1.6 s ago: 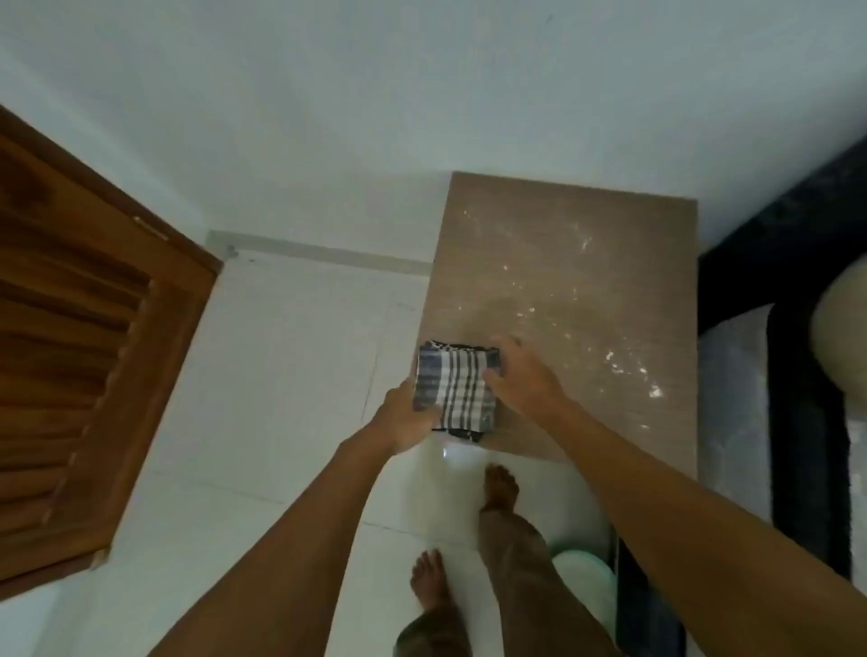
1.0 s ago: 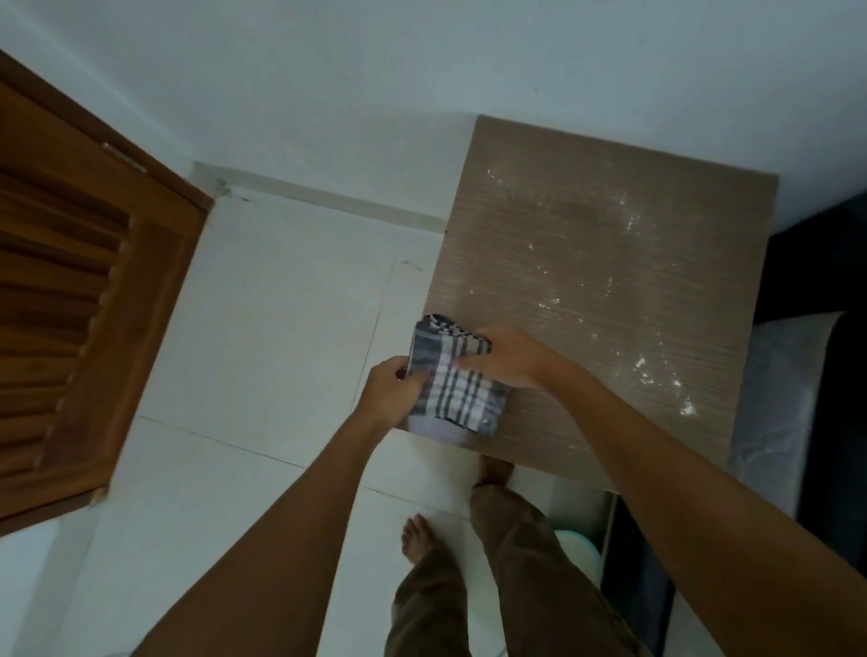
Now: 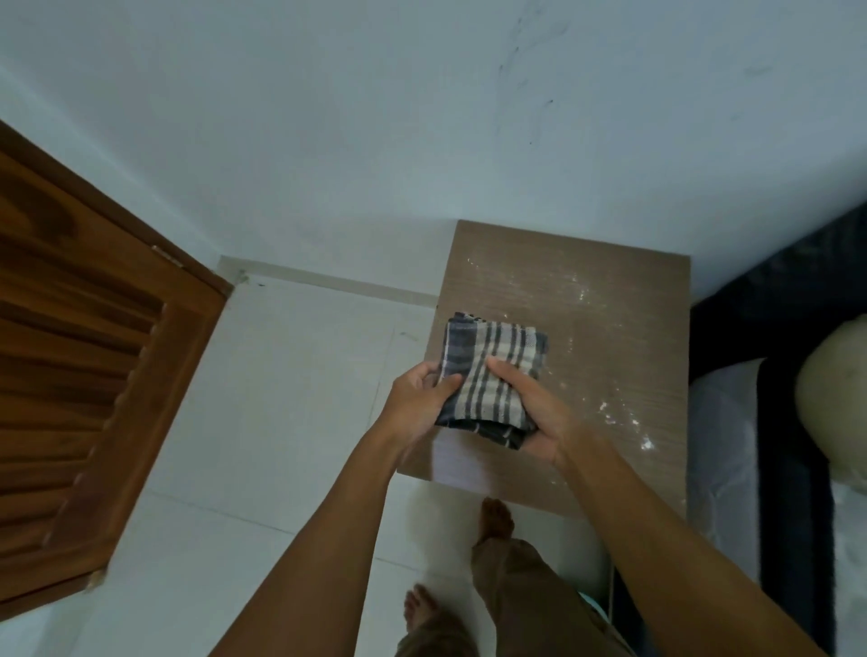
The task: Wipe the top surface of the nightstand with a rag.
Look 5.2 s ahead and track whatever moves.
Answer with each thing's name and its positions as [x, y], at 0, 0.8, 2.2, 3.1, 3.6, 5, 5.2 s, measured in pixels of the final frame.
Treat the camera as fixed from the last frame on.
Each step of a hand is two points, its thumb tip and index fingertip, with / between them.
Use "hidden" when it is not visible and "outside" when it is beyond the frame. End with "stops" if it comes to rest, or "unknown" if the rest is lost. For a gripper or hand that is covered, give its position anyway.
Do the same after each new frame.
dark plaid rag: [490, 379] [473, 217] [454, 381] [552, 209] [537, 257] [612, 238] [586, 229]
left hand: [461, 377]/[463, 368] [446, 314]/[432, 311] [421, 319]/[433, 327] [489, 330]/[474, 282] [487, 330]/[474, 283] [515, 334]/[496, 273] [518, 332]/[499, 271]
right hand: [482, 367]/[471, 372] [484, 218]/[476, 208] [450, 410]/[438, 379] [565, 221]/[567, 226] [529, 273]/[534, 239] [607, 246]/[605, 251] [601, 237]/[595, 225]

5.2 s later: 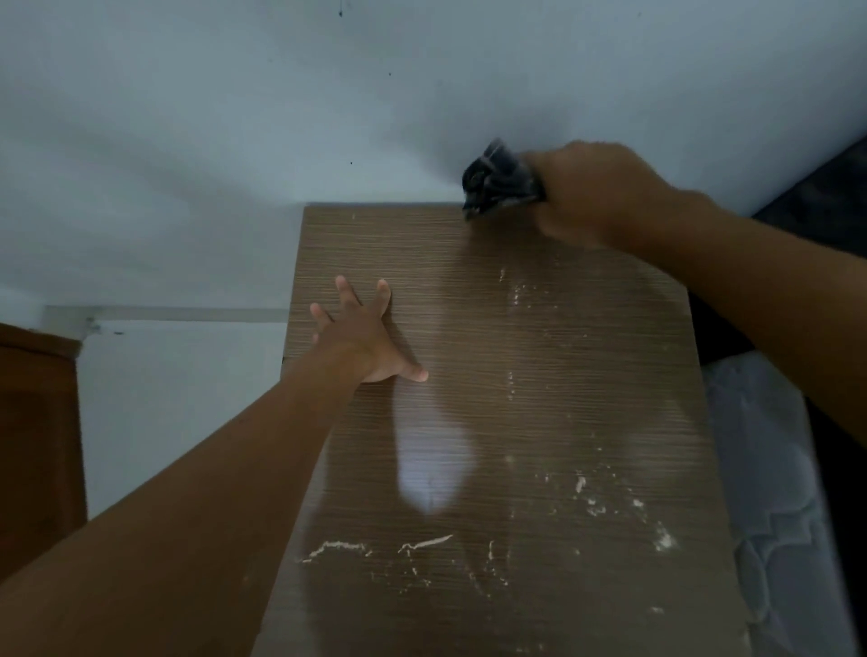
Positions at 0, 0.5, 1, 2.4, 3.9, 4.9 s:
dark plaid rag: [501, 182] [506, 254] [498, 450] [583, 237] [726, 265] [636, 277]
left hand: [426, 375]/[383, 276] [423, 374]/[382, 276] [437, 380]/[383, 280] [494, 395]/[448, 281] [520, 417]/[478, 294] [520, 417]/[480, 289]
right hand: [528, 191]/[515, 173] [498, 288]/[502, 231] [495, 511]/[473, 430] [580, 262]/[596, 195] [702, 264]/[703, 249] [621, 308]/[633, 243]

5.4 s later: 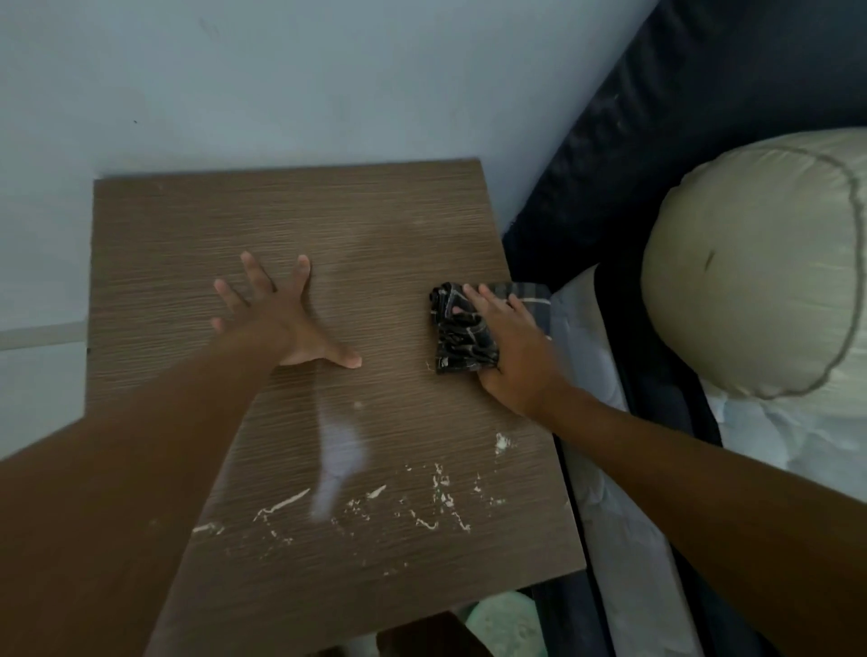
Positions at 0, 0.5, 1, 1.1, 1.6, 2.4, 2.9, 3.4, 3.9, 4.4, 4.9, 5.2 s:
dark plaid rag: [477, 322] [482, 442] [416, 500] [393, 506] [554, 495] [396, 520] [364, 509] [164, 315] [102, 388] [137, 550] [114, 647] outside
left hand: [362, 366]/[307, 256] [359, 388]/[300, 292] [342, 425]/[297, 325] [338, 429]/[297, 329] [334, 435]/[296, 337] [338, 437]/[296, 337] [291, 398]/[278, 357] [55, 494]/[73, 486] [83, 524]/[97, 530] [82, 587]/[96, 572] [83, 581]/[92, 568] [50, 600]/[92, 569]
right hand: [467, 351]/[465, 285] [460, 463]/[468, 400] [386, 516]/[413, 454] [361, 525]/[389, 465] [549, 539]/[539, 518] [350, 546]/[428, 492] [351, 568]/[353, 521] [199, 329]/[176, 284] [124, 436]/[78, 393] [177, 594]/[99, 569] [126, 640]/[82, 599] outside

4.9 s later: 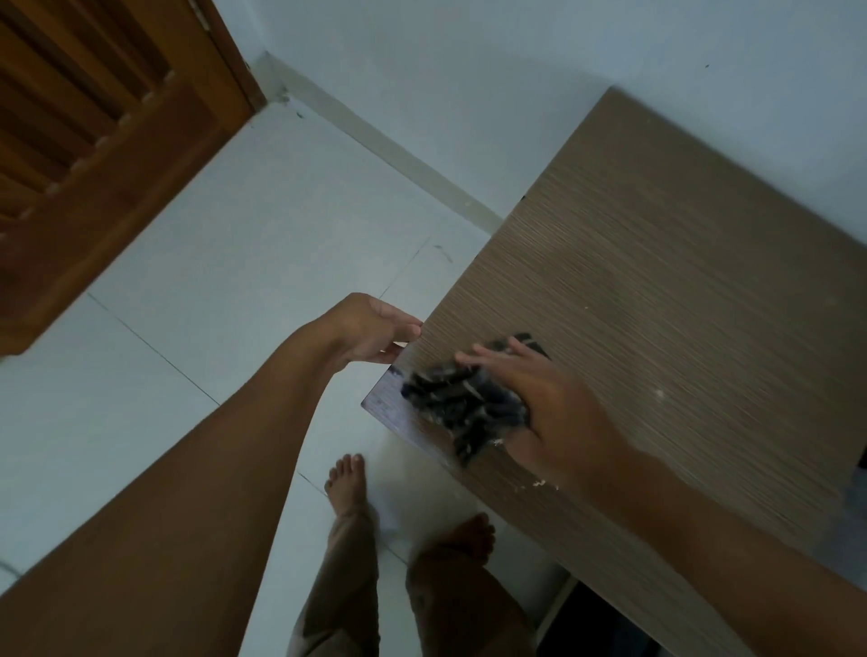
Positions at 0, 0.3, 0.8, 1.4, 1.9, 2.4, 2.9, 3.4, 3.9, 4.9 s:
dark plaid rag: [469, 396] [405, 387] [535, 459] [693, 227] [624, 268] [567, 406] [501, 524] [605, 637] [648, 618] outside
left hand: [418, 334]/[423, 331] [402, 328]/[425, 332] [525, 349]/[519, 271] [516, 362]/[530, 281] [517, 361]/[533, 281] [516, 360]/[532, 279] [519, 383]/[533, 293] [518, 426]/[540, 333] [525, 454]/[545, 354] [519, 500]/[535, 404]
right hand: [489, 400]/[463, 351] [411, 425]/[399, 403] [564, 492]/[525, 457] [717, 232]/[700, 260] [612, 292]/[628, 240] [550, 437]/[553, 375] [487, 549]/[489, 497] [630, 656]/[616, 655] [642, 655]/[657, 638] outside

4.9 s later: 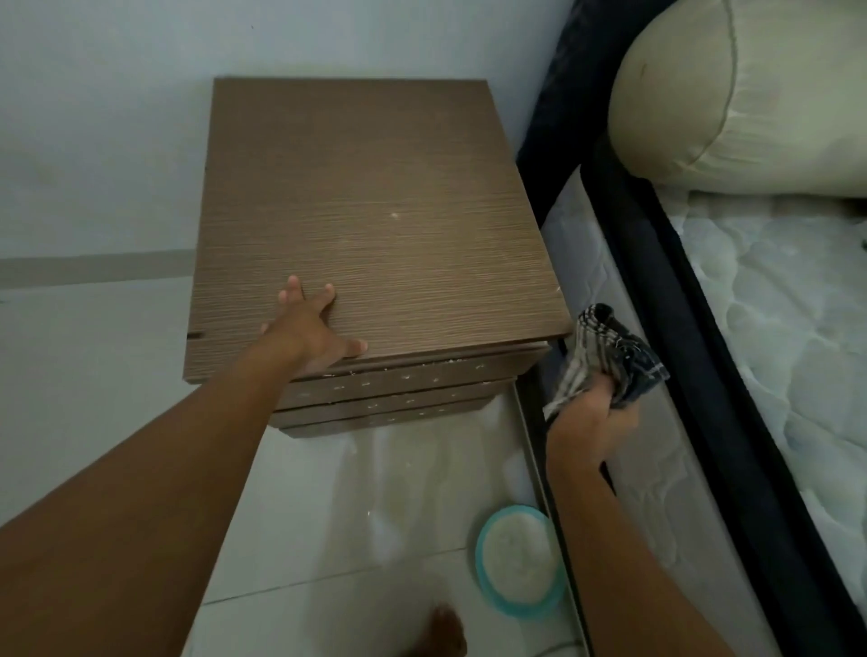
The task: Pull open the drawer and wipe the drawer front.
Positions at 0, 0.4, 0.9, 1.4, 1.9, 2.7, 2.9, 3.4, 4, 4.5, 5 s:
dark plaid rag: [606, 358] [583, 361] [520, 350] [338, 378] [197, 429] [509, 403] [537, 390] [510, 384] [372, 398] [220, 425] [150, 437]
brown wooden drawer: [400, 379] [400, 379] [400, 379] [400, 379] [400, 379] [382, 399] [389, 406] [388, 423] [399, 434] [395, 441] [389, 448]
left hand: [367, 344]/[327, 282] [362, 344]/[330, 289] [329, 356]/[309, 329] [200, 377]/[188, 349] [144, 383]/[179, 371] [245, 381]/[224, 383] [244, 389]/[221, 389] [235, 400]/[219, 394] [220, 407]/[224, 399] [192, 424]/[219, 404] [137, 451]/[194, 421]
right hand: [600, 376]/[619, 356] [567, 369]/[573, 357] [492, 372]/[501, 348] [314, 415]/[350, 360] [218, 450]/[194, 439] [494, 412]/[501, 411] [535, 396]/[534, 404] [511, 396]/[507, 398] [370, 415]/[369, 396] [220, 439]/[216, 423] [145, 446]/[148, 448]

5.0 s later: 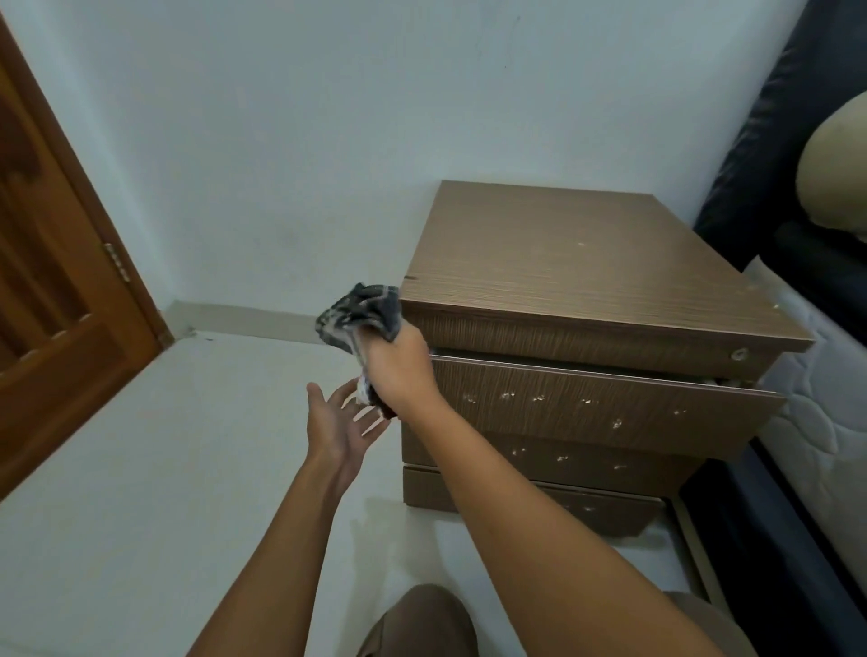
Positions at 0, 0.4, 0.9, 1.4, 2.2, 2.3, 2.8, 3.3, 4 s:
dark plaid rag: [362, 325] [544, 417] [833, 491] [749, 416] [459, 387] [427, 386] [385, 417] [598, 476] [735, 481]
brown wooden drawer: [583, 408] [586, 413] [574, 403] [562, 395] stops
brown wooden drawer: [558, 463] [558, 463] [558, 463] [558, 463] [558, 463] [558, 463] [558, 463] [522, 451] [554, 478]
left hand: [315, 381]/[362, 382] [396, 358]/[393, 360] [416, 343]/[403, 353] [415, 336]/[399, 348] [421, 341]/[404, 351] [419, 342]/[408, 358] [406, 335]/[405, 355] [426, 416]/[407, 411] [428, 416]/[407, 426]
right hand: [357, 327]/[352, 339] [548, 399]/[543, 388] [814, 487]/[829, 483] [727, 423]/[743, 416] [432, 402]/[478, 362] [404, 406]/[443, 356] [386, 428]/[372, 412] [599, 458]/[591, 458] [744, 511]/[744, 503]

